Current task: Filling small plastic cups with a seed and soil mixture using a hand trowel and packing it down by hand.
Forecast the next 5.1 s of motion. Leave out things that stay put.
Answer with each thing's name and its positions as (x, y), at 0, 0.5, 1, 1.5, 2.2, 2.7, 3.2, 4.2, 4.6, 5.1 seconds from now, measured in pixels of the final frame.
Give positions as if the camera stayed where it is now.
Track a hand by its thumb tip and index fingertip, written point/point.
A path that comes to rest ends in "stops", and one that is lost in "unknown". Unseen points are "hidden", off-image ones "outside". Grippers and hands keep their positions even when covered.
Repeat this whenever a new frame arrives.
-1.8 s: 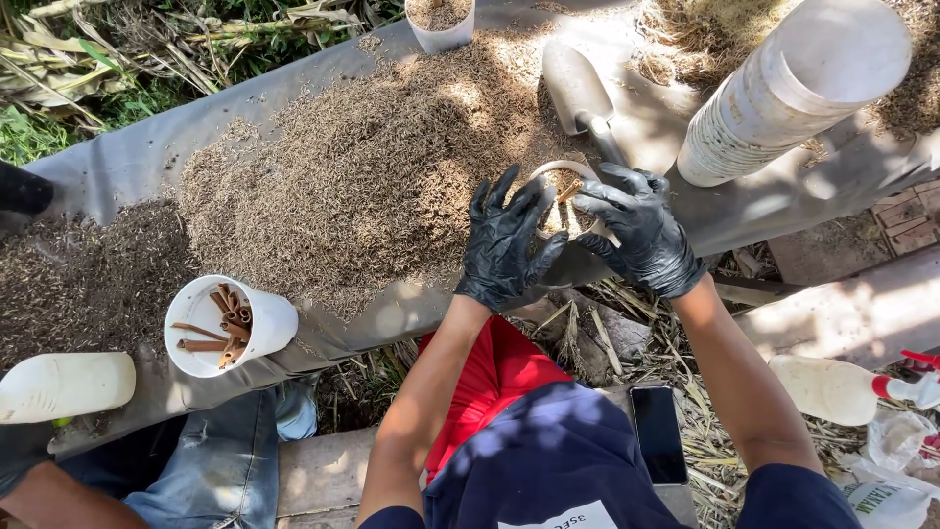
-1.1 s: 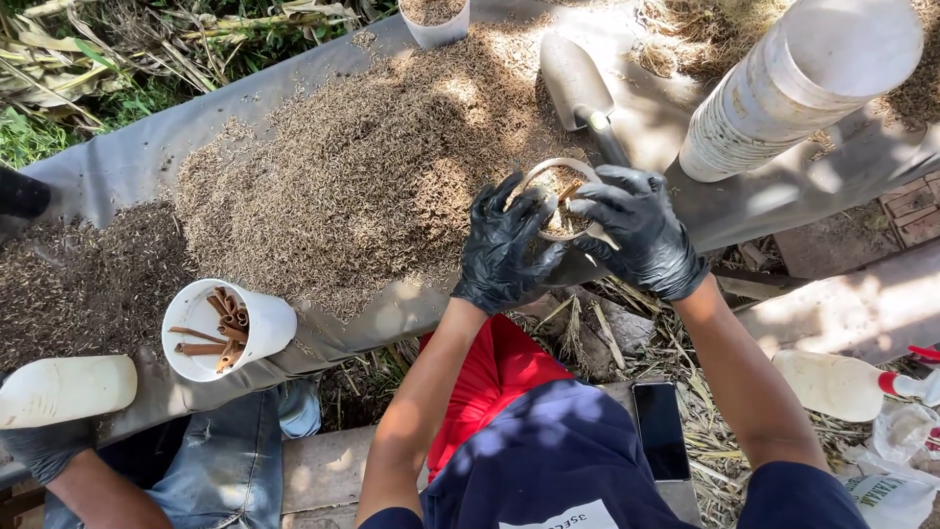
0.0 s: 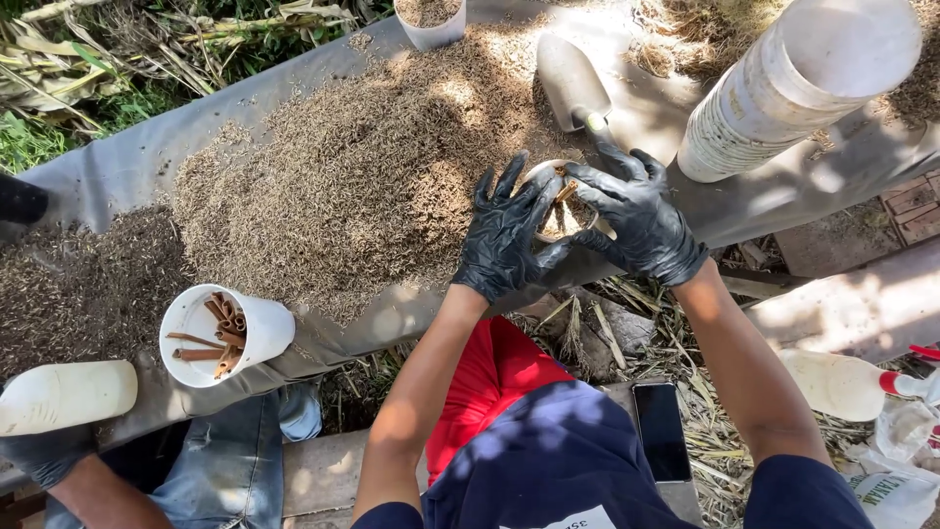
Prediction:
left hand: (568, 246)/(560, 181) (566, 256)/(559, 189) (556, 251)/(547, 195) (556, 248)/(554, 194) (554, 248)/(557, 204) (551, 250)/(564, 209) (570, 254)/(562, 214) (569, 246)/(553, 232) (568, 253)/(554, 197) (570, 253)/(551, 182)
right hand: (565, 233)/(567, 188) (578, 238)/(578, 193) (576, 241)/(580, 195) (572, 241)/(580, 194) (567, 237)/(569, 202) (562, 243)/(565, 215) (565, 236)/(568, 205) (580, 238)/(595, 220) (570, 244)/(573, 220) (576, 240)/(577, 201)

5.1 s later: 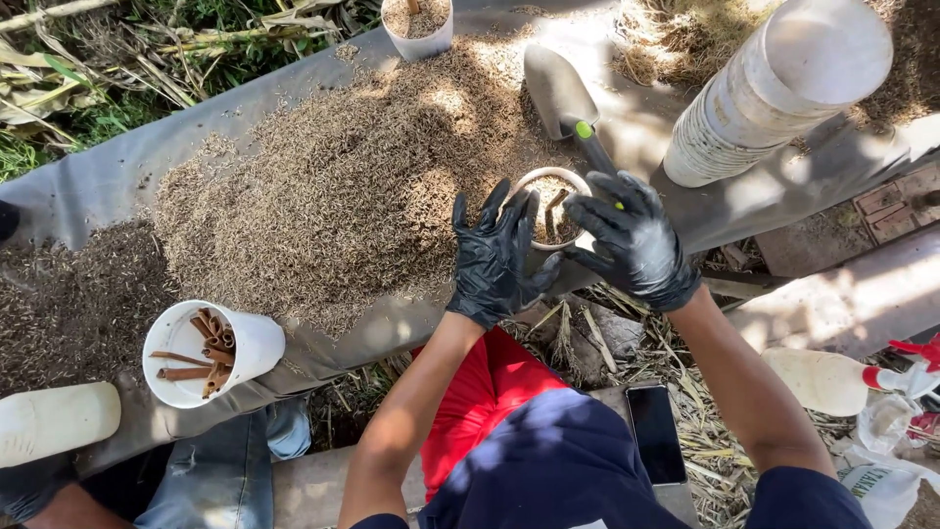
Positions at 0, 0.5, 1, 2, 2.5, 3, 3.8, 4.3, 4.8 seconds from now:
left hand: (562, 262)/(541, 193) (554, 247)/(556, 207) (537, 242)/(544, 200) (551, 248)/(545, 242) (549, 252)/(545, 225) (559, 261)/(546, 225) (561, 247)/(553, 238) (525, 211)/(526, 234) (554, 252)/(542, 196)
right hand: (567, 250)/(566, 211) (568, 251)/(563, 208) (567, 252)/(574, 210) (574, 246)/(575, 225) (610, 173)/(568, 186) (564, 248)/(558, 223) (564, 241)/(574, 219) (620, 186)/(611, 210) (618, 177)/(590, 157)

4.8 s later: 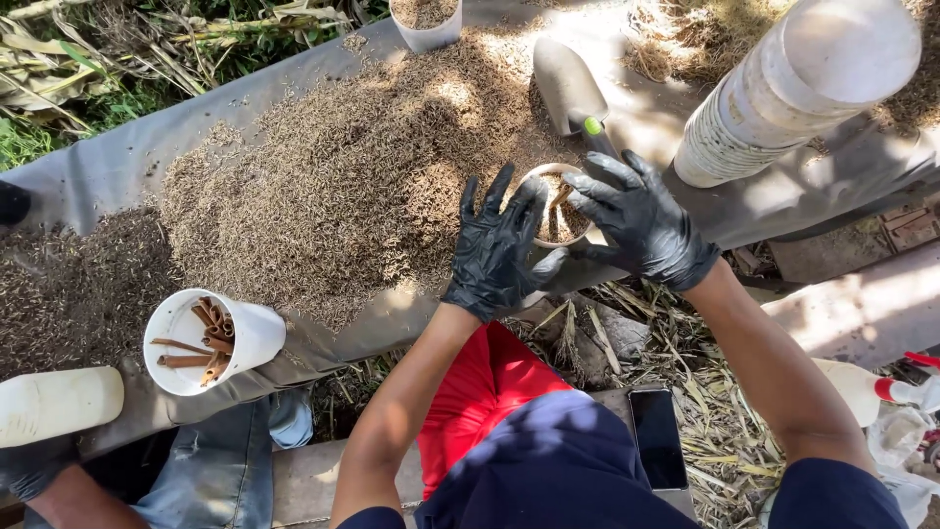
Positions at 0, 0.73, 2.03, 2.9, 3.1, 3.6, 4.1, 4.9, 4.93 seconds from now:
metal hand trowel with grey and green handle: (579, 110) (579, 110) (579, 110) (588, 110) (579, 116) (569, 128) (597, 129) (646, 184) (644, 184)
left hand: (560, 252)/(549, 194) (552, 237)/(558, 195) (521, 233)/(500, 190) (544, 248)/(553, 195) (560, 263)/(541, 191) (555, 253)/(532, 190) (577, 244)/(535, 164) (575, 212)/(516, 151) (575, 213)/(516, 152)
right hand: (628, 176)/(601, 154) (575, 246)/(577, 203) (588, 220)/(580, 212) (621, 159)/(627, 127) (609, 158)/(609, 128) (606, 168)/(608, 141) (644, 180)/(647, 149) (746, 203)/(708, 181) (745, 193)/(698, 175)

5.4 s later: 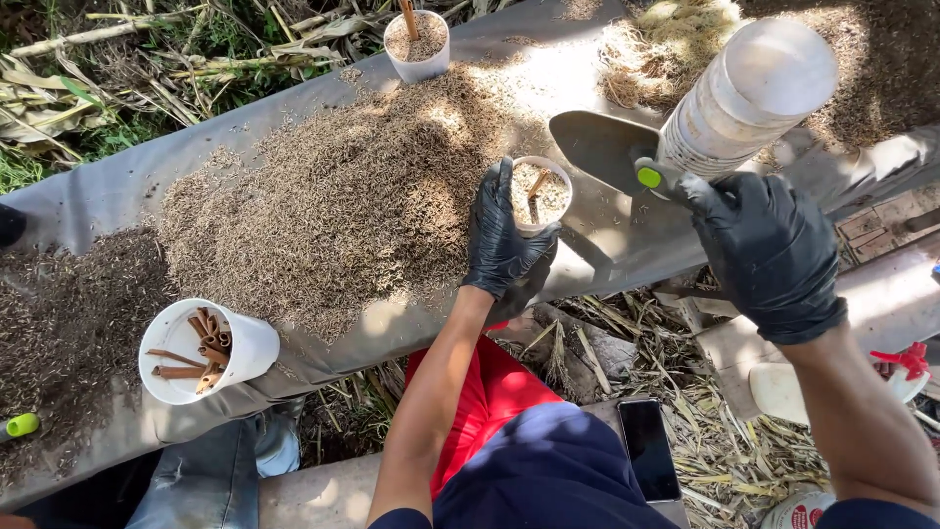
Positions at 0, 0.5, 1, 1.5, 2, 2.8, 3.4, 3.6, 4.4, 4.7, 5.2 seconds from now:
small white plastic cup with seed mix and a cinnamon stick: (535, 195) (533, 198) (533, 227) (536, 227) (536, 213) (545, 206) (551, 203) (550, 202) (533, 195) (530, 210) (519, 226)
metal hand trowel with grey and green handle: (630, 165) (619, 186) (560, 146) (564, 161) (626, 185) (623, 197) (633, 187) (635, 187) (617, 197) (585, 184) (548, 169)
left hand: (558, 221)/(503, 161) (557, 222)/(503, 165) (561, 256)/(509, 188) (549, 265)/(514, 189) (558, 245)/(511, 184) (566, 237)/(521, 176) (569, 232)/(520, 172) (569, 234)/(525, 172) (554, 227)/(503, 169) (553, 240)/(500, 178) (545, 254)/(485, 192)
right hand: (700, 192)/(717, 185) (675, 239)/(675, 206) (593, 179)/(600, 173) (604, 195)/(604, 178) (691, 237)/(691, 203) (703, 228)/(681, 208) (731, 212)/(677, 191) (718, 226)/(686, 199) (682, 249)/(681, 217) (624, 216)/(644, 210) (588, 205)/(589, 186)

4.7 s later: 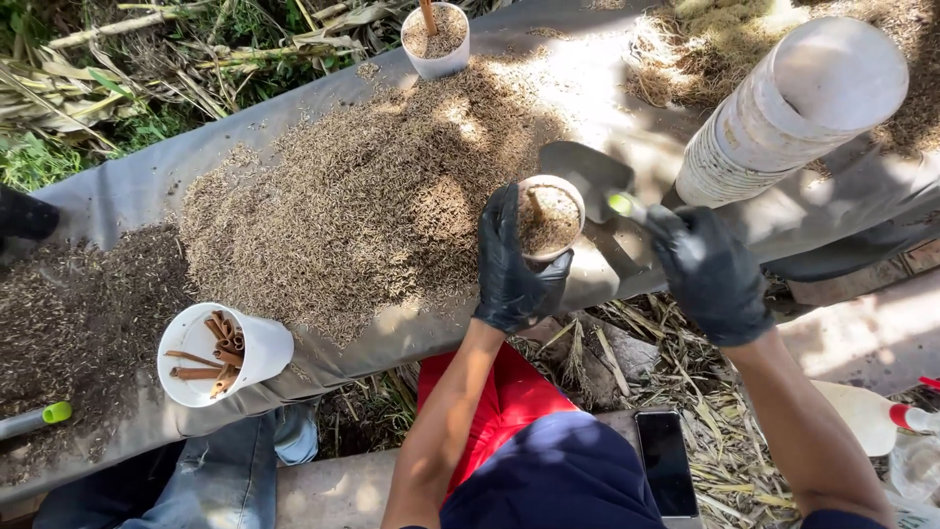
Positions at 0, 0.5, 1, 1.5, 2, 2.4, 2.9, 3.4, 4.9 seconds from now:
small white plastic cup with seed mix and a cinnamon stick: (545, 219) (534, 235) (556, 192) (559, 186) (562, 184) (562, 185) (547, 224) (547, 224) (545, 185)
metal hand trowel with grey and green handle: (605, 193) (566, 173) (671, 169) (653, 184) (647, 174) (654, 163) (601, 174) (561, 163) (639, 172)
left hand: (569, 250)/(514, 186) (560, 264)/(498, 200) (586, 216)/(519, 155) (579, 214)/(527, 152) (584, 213)/(528, 152) (588, 212)/(529, 149) (579, 253)/(516, 188) (571, 257)/(513, 196) (587, 220)/(524, 138)
right hand: (647, 226)/(669, 219) (608, 210)/(611, 191) (739, 232)/(750, 200) (736, 232)/(710, 200) (724, 216)/(753, 197) (722, 214)/(754, 201) (638, 220)/(638, 199) (607, 194)/(613, 178) (694, 232)/(702, 210)

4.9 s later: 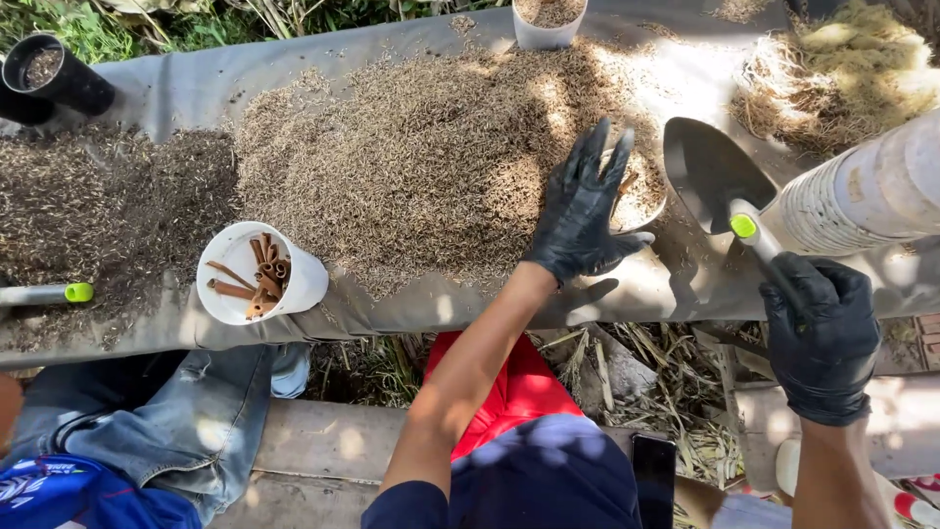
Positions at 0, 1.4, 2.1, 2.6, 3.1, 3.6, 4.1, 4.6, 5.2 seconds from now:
small white plastic cup with seed mix and a cinnamon stick: (627, 191) (609, 213) (612, 208) (618, 197) (629, 170) stops
metal hand trowel with grey and green handle: (730, 203) (663, 149) (650, 123) (703, 163) (729, 194) (719, 192) (710, 174) (717, 169) (725, 159)
left hand: (659, 238)/(624, 138) (633, 250)/(591, 163) (641, 247)/(591, 169) (637, 233)/(591, 157) (653, 197)/(601, 118) (602, 188)/(607, 124) (616, 172)/(617, 125) (620, 192)/(597, 112) (643, 203)/(610, 114)
right hand: (770, 278)/(789, 259) (684, 211)/(696, 186) (671, 188)/(686, 162) (740, 267)/(763, 243) (777, 290)/(791, 254) (784, 279)/(803, 244) (767, 275)/(757, 226) (745, 274)/(782, 251) (743, 253)/(758, 227)

